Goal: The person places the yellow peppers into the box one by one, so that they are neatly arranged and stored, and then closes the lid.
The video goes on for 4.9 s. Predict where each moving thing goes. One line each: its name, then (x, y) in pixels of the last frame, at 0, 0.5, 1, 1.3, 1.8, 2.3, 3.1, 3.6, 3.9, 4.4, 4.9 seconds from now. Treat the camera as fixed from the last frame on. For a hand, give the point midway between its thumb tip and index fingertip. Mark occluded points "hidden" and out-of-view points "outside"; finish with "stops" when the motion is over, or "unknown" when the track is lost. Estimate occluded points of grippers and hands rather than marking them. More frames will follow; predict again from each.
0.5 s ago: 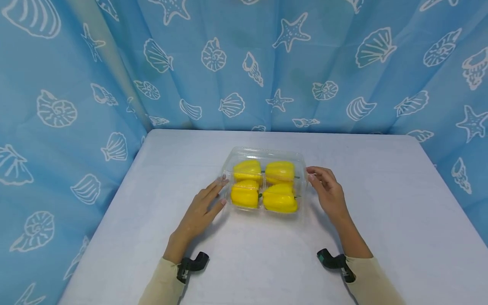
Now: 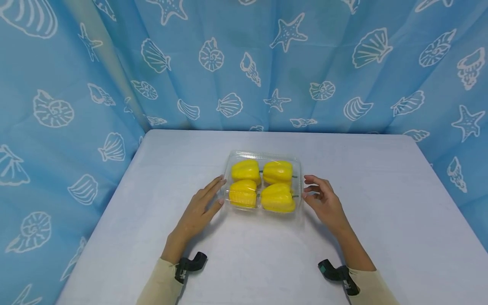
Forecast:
left hand: (229, 189) (229, 189) (229, 189) (228, 189) (228, 189) (228, 189) (228, 189) (228, 189) (227, 190) (222, 191) (224, 200)
right hand: (305, 184) (305, 194) (299, 214) (299, 214) (299, 215) (299, 215) (304, 197) stops

